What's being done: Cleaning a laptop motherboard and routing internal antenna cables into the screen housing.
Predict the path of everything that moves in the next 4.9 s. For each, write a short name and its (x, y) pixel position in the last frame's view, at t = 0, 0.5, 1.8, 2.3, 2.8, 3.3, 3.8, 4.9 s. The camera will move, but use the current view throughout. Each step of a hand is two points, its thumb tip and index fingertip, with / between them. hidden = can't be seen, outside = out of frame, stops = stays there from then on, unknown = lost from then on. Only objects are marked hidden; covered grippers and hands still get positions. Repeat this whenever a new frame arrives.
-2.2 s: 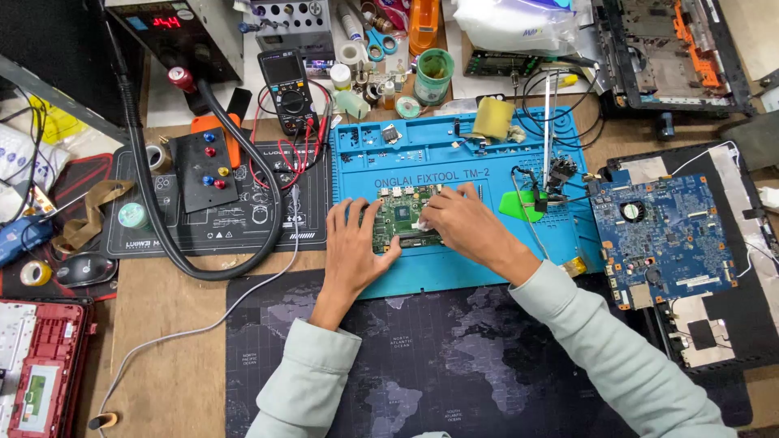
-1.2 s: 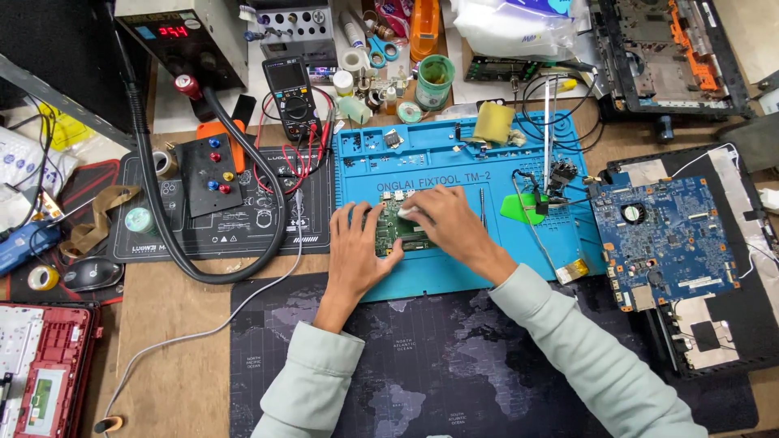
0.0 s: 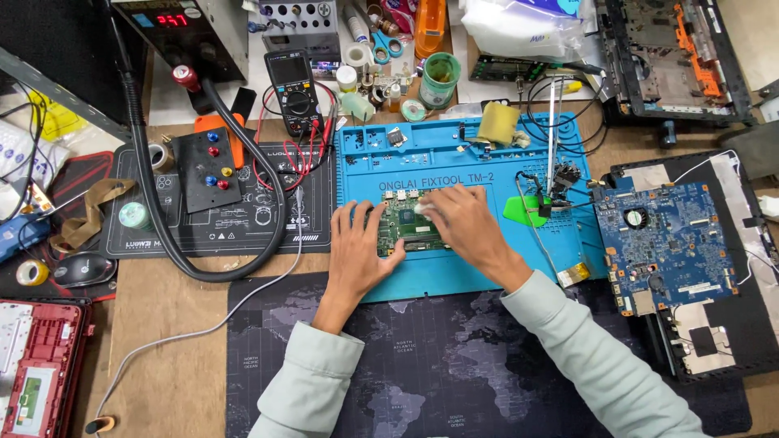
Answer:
white cotton wad: (422, 208) (412, 208) (426, 199) (428, 199) (444, 185) (461, 187) (450, 207) (447, 176)
right hand: (423, 210)/(422, 207) (413, 210)/(416, 212) (432, 198)/(435, 201) (438, 196)/(437, 201) (442, 180)/(438, 180) (466, 185)/(461, 177) (455, 208)/(457, 209) (481, 229)/(489, 213)

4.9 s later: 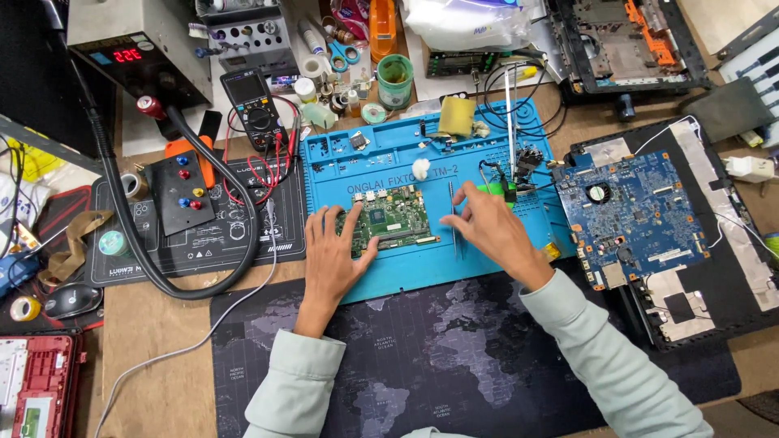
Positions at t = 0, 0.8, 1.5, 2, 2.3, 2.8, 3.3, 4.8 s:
metal tweezers: (454, 219) (422, 219) (204, 38) (185, 18) (179, 3) (191, 12) hidden hidden
left hand: (374, 238)/(359, 205) (357, 226)/(348, 206) (233, 112)/(240, 101) (222, 112)/(232, 100) (228, 112)/(235, 101) (236, 112)/(243, 100) (239, 112)/(246, 100) (352, 248)/(330, 218)
right hand: (449, 222)/(455, 205) (423, 195)/(423, 190) (265, 71)/(270, 57) (236, 38)/(235, 28) (231, 22)/(234, 11) (246, 32)/(243, 21) (257, 48)/(248, 18) (434, 203)/(422, 186)

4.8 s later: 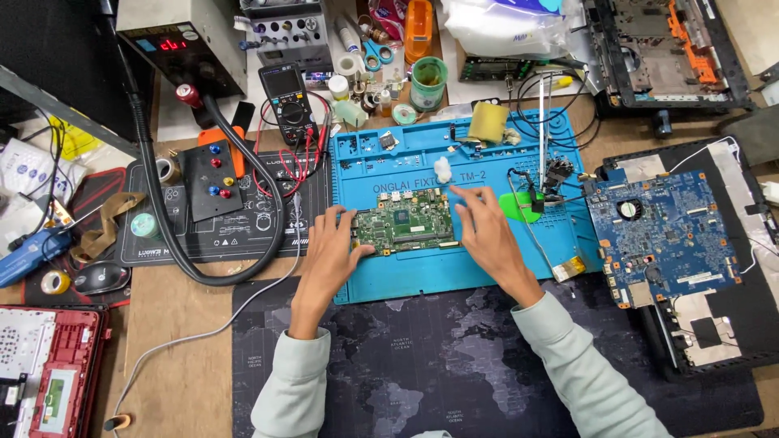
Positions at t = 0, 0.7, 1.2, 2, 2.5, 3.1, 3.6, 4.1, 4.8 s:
green laptop motherboard: (400, 223) (402, 225) (406, 227) (402, 226) (408, 230) (400, 244) (397, 245) (374, 232) (74, 364)
white cotton wad: (443, 169) (443, 169) (438, 177) (429, 207) (511, 173) (428, 248) (448, 232) (465, 193) (462, 200)
left hand: (373, 246)/(353, 215) (376, 252)/(353, 222) (378, 256)/(357, 227) (379, 254)/(356, 227) (372, 240)/(357, 224) (360, 246)/(360, 258) (352, 247)/(365, 247) (327, 245)/(342, 239) (155, 366)/(149, 364)
right hand: (461, 207)/(449, 189) (451, 217)/(443, 202) (439, 180)/(437, 176) (430, 209)/(429, 208) (517, 177)/(516, 170) (429, 255)/(426, 252) (446, 229)/(442, 225) (473, 208)/(483, 178) (171, 338)/(166, 318)

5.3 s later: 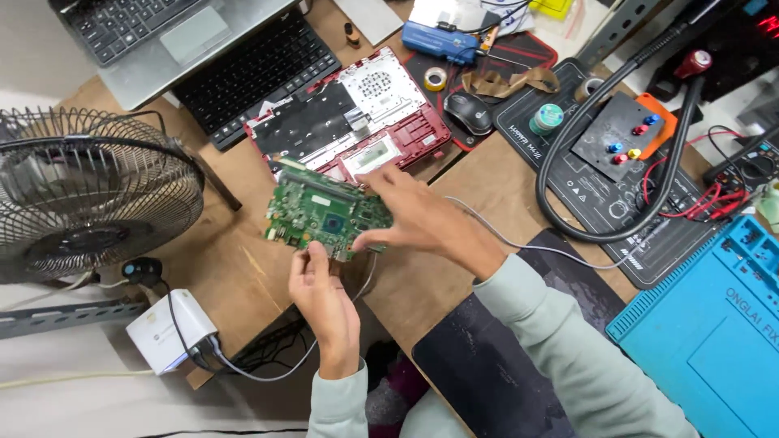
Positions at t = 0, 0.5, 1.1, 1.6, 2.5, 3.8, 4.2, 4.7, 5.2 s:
green laptop motherboard: (329, 214) (218, 291) (212, 292) (222, 286) (281, 322) hidden hidden hidden hidden
left hand: (312, 248)/(319, 252) (241, 311)/(237, 303) (233, 312)/(242, 306) (252, 317)/(225, 328) (482, 242)/(459, 201) outside outside outside outside
right hand: (353, 252)/(357, 181) (291, 272)/(237, 230) (287, 268)/(235, 236) (287, 263)/(238, 232) (579, 265)/(564, 253) outside outside outside outside

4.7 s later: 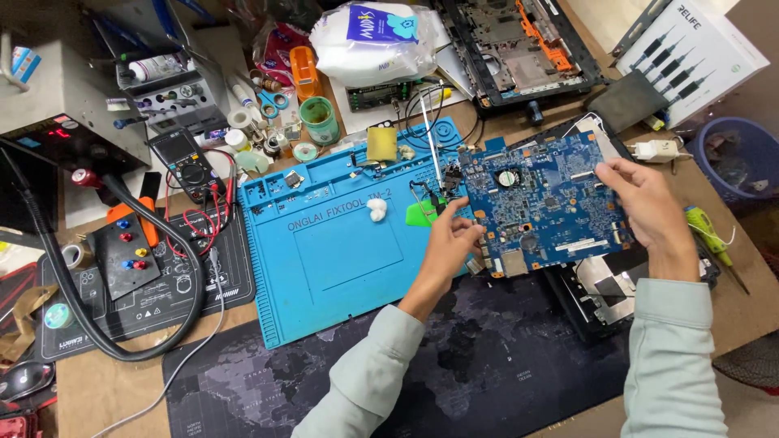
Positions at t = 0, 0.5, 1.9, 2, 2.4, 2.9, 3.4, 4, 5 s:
blue laptop motherboard: (544, 202) (530, 99) (500, 50) stops
black laptop screen housing with foil lining: (612, 243) (612, 243) (612, 243) (612, 243) (612, 243) (604, 215) (558, 209) (343, 291) (319, 302)
white antenna cable: (556, 160) (556, 160) (556, 160) (556, 160) (556, 160) (551, 181) (491, 200) (275, 359) (263, 375)
left hand: (483, 225)/(468, 195) (444, 151)/(443, 137) (517, 183)/(519, 181) (522, 181)/(523, 180) (538, 200)/(531, 190) (539, 204)/(534, 193) (481, 227)/(488, 222) (305, 367)/(305, 359) (285, 399)/(297, 377)
right hand: (598, 168)/(594, 165) (586, 127)/(585, 119) (608, 68)/(602, 54) (631, 79)/(625, 84) (660, 171)/(654, 178) (645, 175)/(661, 167) (608, 139)/(622, 125) (332, 216)/(338, 206) (324, 224)/(314, 225)

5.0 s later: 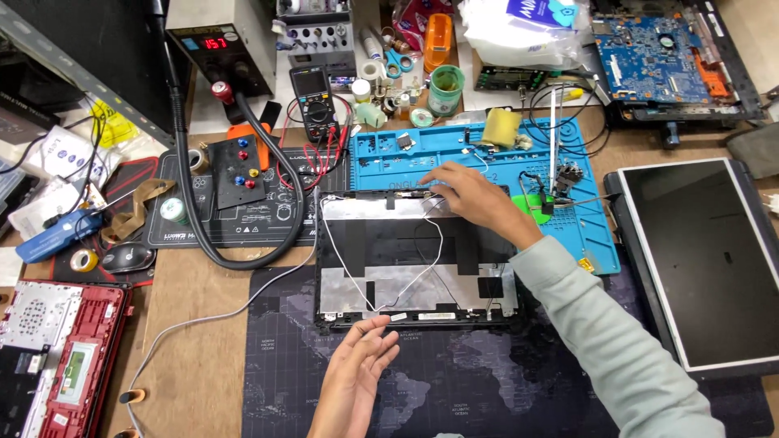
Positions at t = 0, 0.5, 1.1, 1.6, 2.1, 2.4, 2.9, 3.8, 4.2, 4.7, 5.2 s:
black laptop screen housing with foil lining: (416, 259) (421, 258) (421, 258) (421, 258) (421, 258) (421, 258) (403, 261) (388, 264) stops
white antenna cable: (375, 307) (437, 267) (338, 251) (322, 276) (395, 217) (395, 217) (379, 210) (355, 196) stops
left hand: (377, 338)/(386, 322) (429, 275)/(422, 259) (393, 228)/(394, 233) (281, 222)/(290, 225) (435, 295)/(417, 213) (480, 219)/(470, 182) (464, 196)/(459, 176) (428, 185)/(431, 188) (433, 189)/(430, 190) (445, 175)/(448, 180) (443, 180)/(448, 178)
right hand: (435, 188)/(423, 186) (443, 264)/(448, 251) (466, 268)/(460, 260) (515, 300)/(519, 305) (516, 227)/(519, 210) (503, 215)/(519, 195) (493, 196)/(501, 179) (456, 175)/(457, 170) (452, 174)/(451, 170) (464, 182)/(464, 169) (467, 180)/(468, 175)

